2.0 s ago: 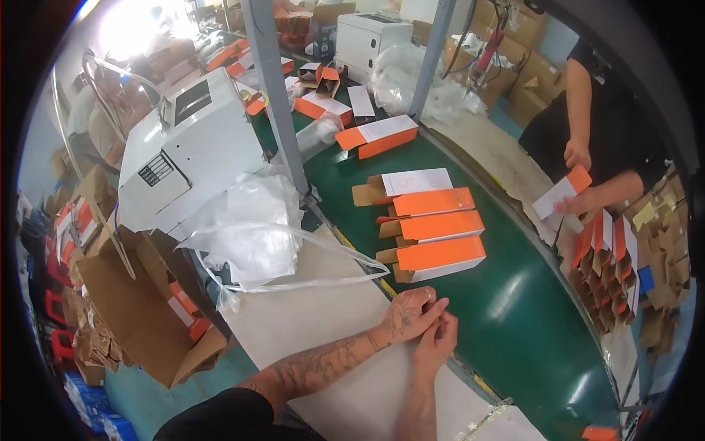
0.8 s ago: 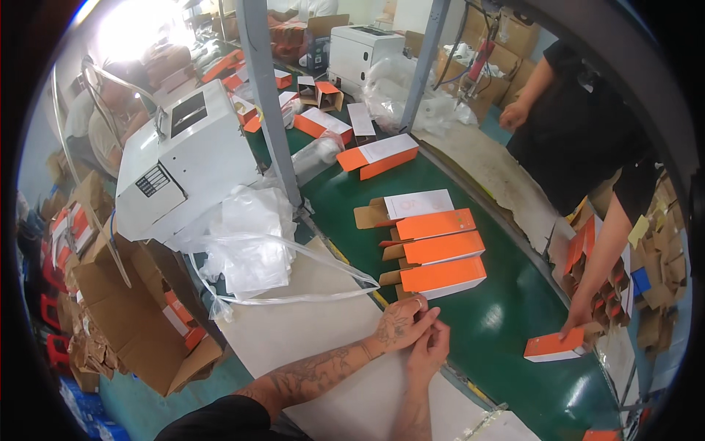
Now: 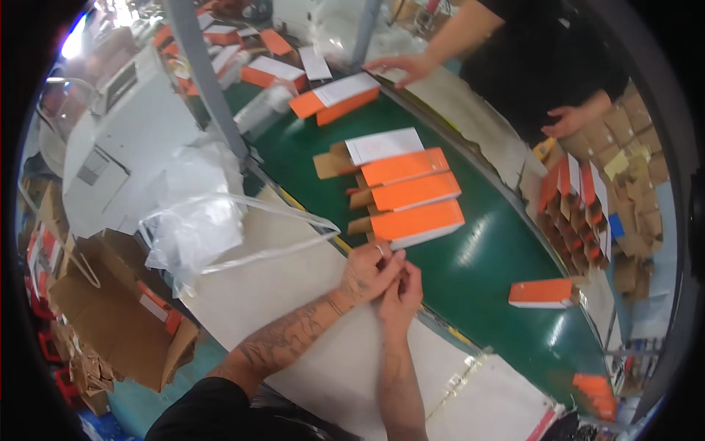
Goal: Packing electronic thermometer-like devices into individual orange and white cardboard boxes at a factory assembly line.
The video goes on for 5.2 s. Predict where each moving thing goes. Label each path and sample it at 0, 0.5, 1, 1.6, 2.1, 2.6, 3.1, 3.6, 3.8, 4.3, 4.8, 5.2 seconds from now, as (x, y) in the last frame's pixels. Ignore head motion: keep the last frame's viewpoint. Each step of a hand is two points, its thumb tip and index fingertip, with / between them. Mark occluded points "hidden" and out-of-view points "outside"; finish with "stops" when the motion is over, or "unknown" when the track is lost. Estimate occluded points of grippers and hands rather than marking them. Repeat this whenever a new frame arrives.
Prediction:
orange and white box: (377, 148) (377, 148) (445, 204) (462, 220) stops
orange and white box: (401, 168) (401, 168) (464, 227) (477, 234) stops
orange and white box: (412, 192) (412, 192) (480, 244) (500, 258) stops
orange and white box: (416, 224) (416, 224) (487, 270) (513, 291) stops
white device in plastic bag: (262, 108) (262, 108) (262, 108) (305, 123) (399, 208) (416, 267) (398, 264) (479, 351) (452, 400) (393, 395) (453, 363) (487, 230)
orange and white box: (273, 74) (273, 74) (273, 74) (273, 74) (273, 74) (273, 74) (314, 86) (408, 249) (393, 306) (395, 327) (431, 325) (467, 224)
left hand: (401, 253)/(384, 264) (370, 196)/(357, 189) (420, 201)/(408, 177) (303, 139)/(292, 129) (402, 213)/(405, 214) (379, 181)/(365, 171) (343, 95)/(297, 93) (382, 278)/(379, 230) (379, 315)/(383, 270) (377, 318)/(381, 269) (383, 303)/(385, 253) (375, 281)/(374, 261)
right hand: (395, 269)/(398, 261) (401, 270)/(404, 266) (476, 292)/(493, 286) (442, 316)/(453, 305) (431, 300)/(436, 290) (420, 289)/(430, 282) (409, 292)/(424, 284) (512, 348)/(559, 317) (489, 333)/(526, 299) (394, 341)/(417, 317) (461, 257)/(470, 244) (490, 175)/(498, 158)

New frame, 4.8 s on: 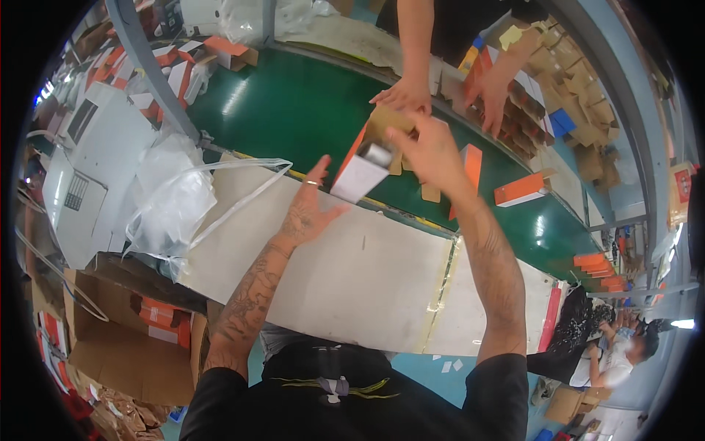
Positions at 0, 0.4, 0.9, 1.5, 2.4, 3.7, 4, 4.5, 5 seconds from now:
white device in plastic bag: (378, 155) (392, 100) (445, 99) stops
orange and white box: (366, 163) (384, 110) (426, 112) stops
left hand: (345, 210)/(331, 167) (333, 197)/(326, 181) stops
right hand: (385, 135)/(391, 126) (395, 78)/(399, 65) (357, 189)/(358, 179) (354, 202)/(351, 197) (350, 204)/(346, 200) stops

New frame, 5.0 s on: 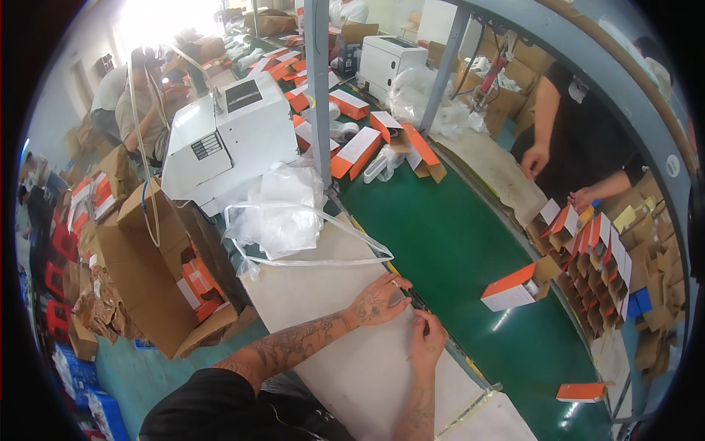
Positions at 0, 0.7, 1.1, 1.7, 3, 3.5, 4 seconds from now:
left hand: (405, 300)/(407, 285) (405, 299)/(406, 286) (274, 300)/(269, 308) (282, 321)/(283, 307) (395, 297)/(385, 299) (442, 285)/(432, 288) (439, 285)/(433, 286)
right hand: (421, 319)/(417, 312) (419, 319)/(417, 312) (420, 318)/(418, 312) (417, 318)/(416, 312) (419, 318)/(416, 313) (447, 296)/(434, 306) (445, 290)/(435, 303)

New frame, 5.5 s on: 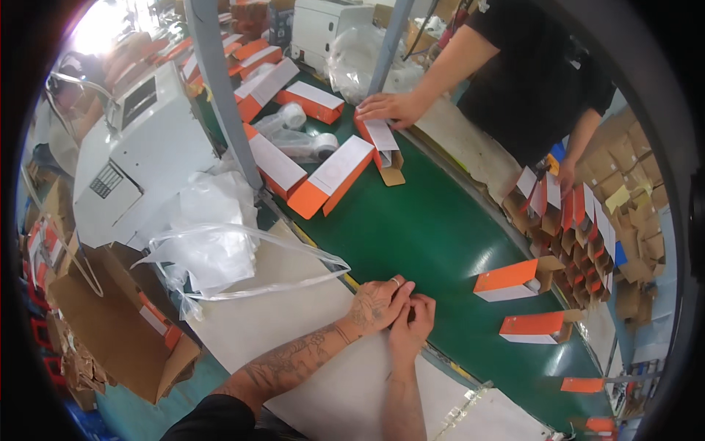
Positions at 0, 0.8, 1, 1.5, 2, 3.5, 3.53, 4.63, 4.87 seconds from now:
orange and white box: (336, 174) (336, 174) (347, 188) (318, 226) (343, 272) (490, 254) (491, 252) (505, 262) (505, 262)
white device in plastic bag: (304, 144) (304, 144) (304, 144) (304, 144) (379, 175) hidden hidden hidden hidden
orange and white box: (273, 163) (273, 163) (273, 163) (273, 163) (273, 163) (307, 195) (306, 192) (391, 341) (391, 339)
left hand: (409, 287)/(401, 290) (383, 264)/(384, 259) (331, 256)/(333, 247) (341, 281)/(320, 236) (358, 313)/(328, 262) (337, 189)/(290, 167) (335, 187)/(286, 166) (395, 350)/(385, 295) (395, 353)/(384, 296)
right hand: (408, 299)/(407, 303) (402, 261)/(403, 251) (358, 207)/(338, 179) (332, 195)/(318, 170) (383, 186)/(397, 169) (523, 237)/(531, 217) (525, 234)/(534, 212) (368, 343)/(387, 328) (372, 344)/(389, 327)

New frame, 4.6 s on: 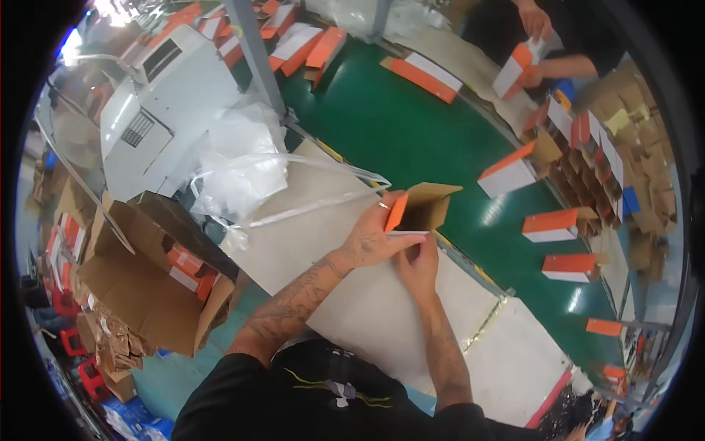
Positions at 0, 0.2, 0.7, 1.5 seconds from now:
orange and white box: (416, 214) (416, 216) (412, 210) (404, 204)
left hand: (419, 240)/(406, 190) (419, 246)/(404, 193) (413, 243)/(396, 198) (406, 234)/(397, 199)

